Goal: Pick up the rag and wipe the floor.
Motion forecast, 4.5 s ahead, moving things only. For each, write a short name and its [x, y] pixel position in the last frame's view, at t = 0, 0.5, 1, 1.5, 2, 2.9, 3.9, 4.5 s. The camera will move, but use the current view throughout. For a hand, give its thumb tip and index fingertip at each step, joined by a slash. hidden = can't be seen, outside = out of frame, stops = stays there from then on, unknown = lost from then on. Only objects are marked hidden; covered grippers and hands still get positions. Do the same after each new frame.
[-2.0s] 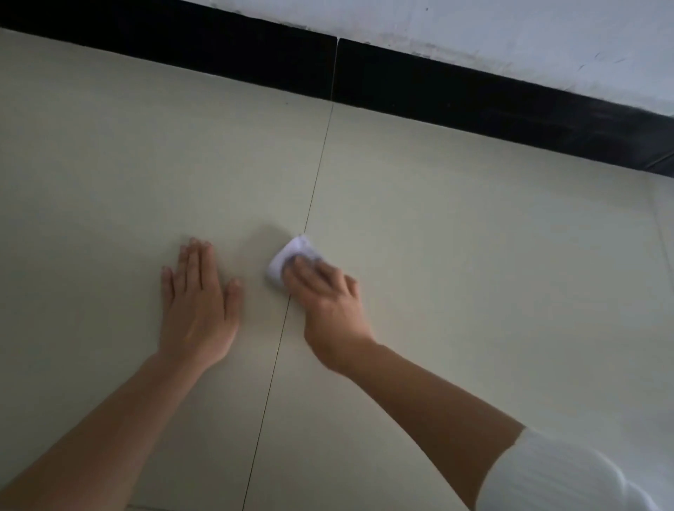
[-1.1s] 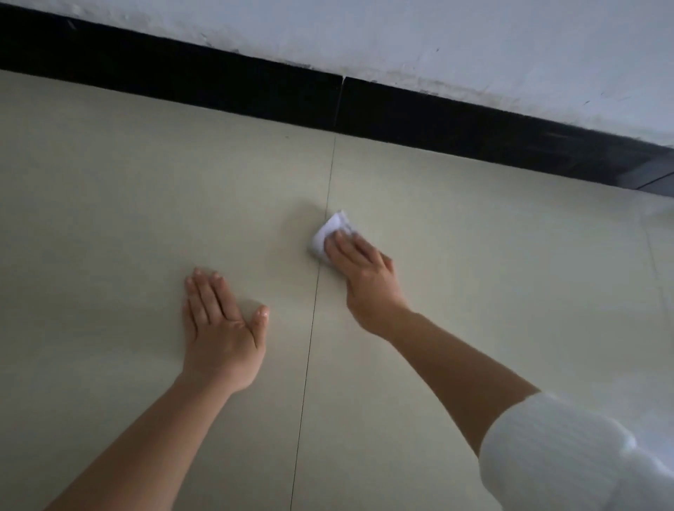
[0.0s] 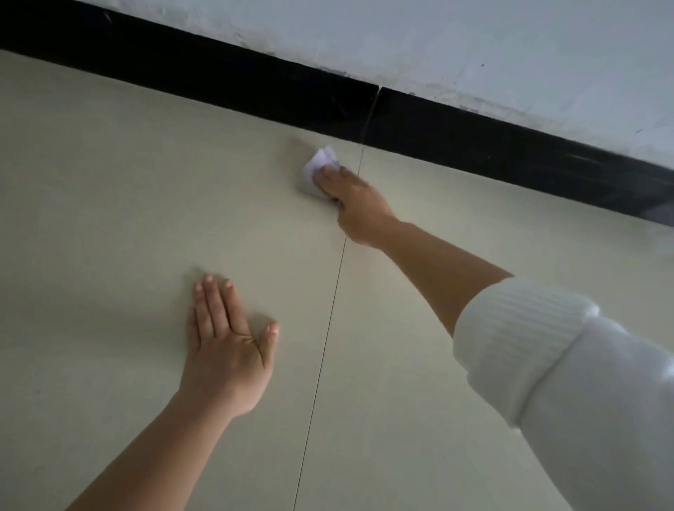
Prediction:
small folded lavender rag: [322, 173] [383, 202] [296, 359] [421, 362] [410, 458] [474, 503] [389, 474] [348, 395]
left hand: [272, 321]/[220, 281] [272, 322]/[218, 276] [262, 327]/[218, 287] [264, 455]/[226, 398] [281, 487]/[245, 430] outside/[291, 445] outside/[290, 437] [286, 450]/[275, 385]
right hand: [349, 202]/[314, 171] [406, 234]/[379, 198] [339, 399]/[286, 358] [453, 414]/[416, 358] outside/[403, 454] outside/[472, 490] outside/[378, 457] [374, 429]/[337, 381]

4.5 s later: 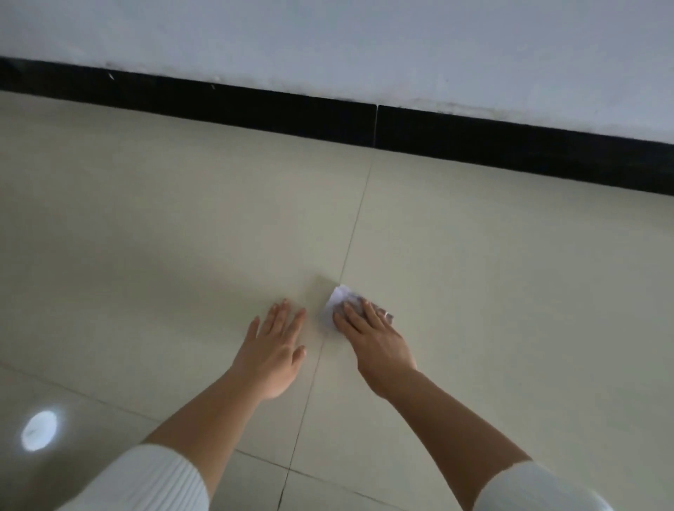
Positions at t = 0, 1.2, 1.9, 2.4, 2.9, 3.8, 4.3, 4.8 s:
small folded lavender rag: [345, 308] [354, 169] [216, 211] [262, 161] [169, 274] [233, 283] [184, 338] [128, 346]
left hand: [304, 341]/[299, 303] [149, 216]/[151, 182] [155, 212]/[153, 182] [169, 227]/[151, 180] [156, 219]/[148, 193] [88, 320]/[95, 285] [74, 332]/[88, 294] [71, 317]/[87, 278]
right hand: [364, 333]/[338, 297] [344, 188]/[355, 168] [225, 238]/[210, 208] [262, 183]/[257, 159] [192, 293]/[169, 277] [234, 319]/[230, 276] [193, 384]/[180, 337] [98, 402]/[126, 348]

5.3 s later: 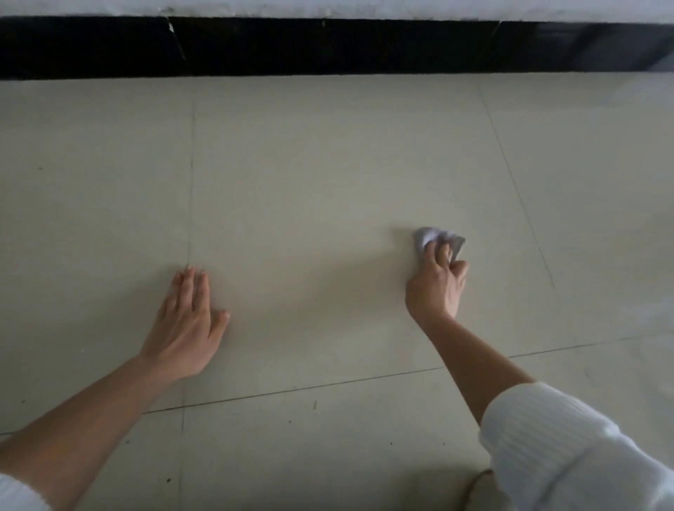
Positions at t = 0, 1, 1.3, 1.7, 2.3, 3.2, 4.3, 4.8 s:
small folded lavender rag: [438, 245] [355, 197] [226, 256] [319, 148] [246, 143] [181, 230] [331, 338] [604, 295]
left hand: [225, 307]/[198, 268] [206, 295]/[174, 271] [173, 280]/[138, 262] [131, 262]/[83, 242] [125, 254]/[86, 242] [124, 253]/[88, 252] [274, 317]/[242, 286] [340, 307]/[324, 265]
right hand: [429, 277]/[433, 240] [348, 227]/[354, 193] [260, 288]/[221, 258] [318, 177]/[315, 148] [272, 169]/[243, 141] [220, 255]/[182, 244] [373, 381]/[336, 352] [609, 322]/[602, 287]

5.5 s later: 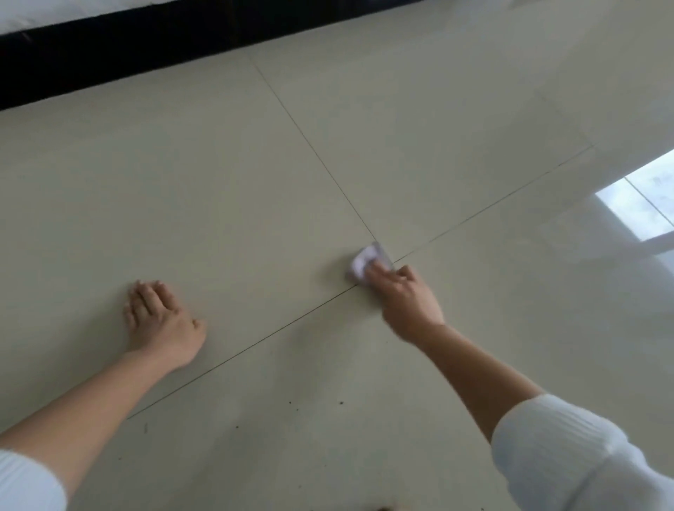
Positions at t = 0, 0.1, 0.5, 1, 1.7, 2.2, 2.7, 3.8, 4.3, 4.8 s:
small folded lavender rag: [371, 266] [401, 255] [184, 411] [197, 332] [323, 281] [380, 276] [405, 266] [529, 239] [509, 209] [484, 179]
left hand: [192, 316]/[153, 284] [193, 318]/[156, 284] [175, 342]/[157, 296] [100, 366]/[83, 321] [146, 343]/[109, 300] [262, 308]/[238, 258] [359, 272]/[341, 234] [391, 263]/[360, 222] [439, 238]/[391, 208] [443, 234]/[391, 203]
right hand: [394, 298]/[362, 272] [406, 284]/[394, 251] [235, 447]/[197, 430] [213, 380]/[194, 344] [321, 324]/[317, 277] [397, 319]/[376, 276] [426, 297]/[401, 264] [527, 265]/[532, 235] [514, 237]/[504, 209] [497, 206]/[477, 179]

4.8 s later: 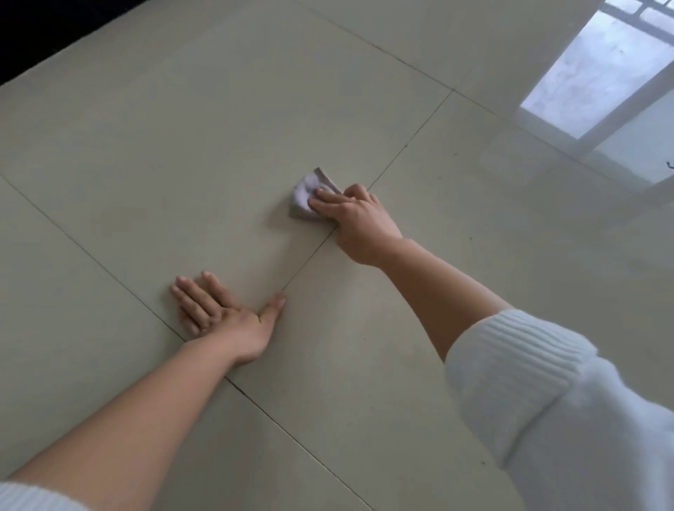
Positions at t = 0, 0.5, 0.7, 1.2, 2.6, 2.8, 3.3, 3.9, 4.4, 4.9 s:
small folded lavender rag: [314, 195] [341, 160] [449, 143] [302, 277] hidden hidden hidden hidden hidden hidden
left hand: [283, 290]/[200, 274] [279, 291]/[202, 273] [279, 290]/[202, 272] [231, 339]/[204, 299] unknown
right hand: [343, 223]/[307, 196] [360, 197]/[336, 164] [448, 174]/[442, 149] [320, 319]/[290, 276] unknown

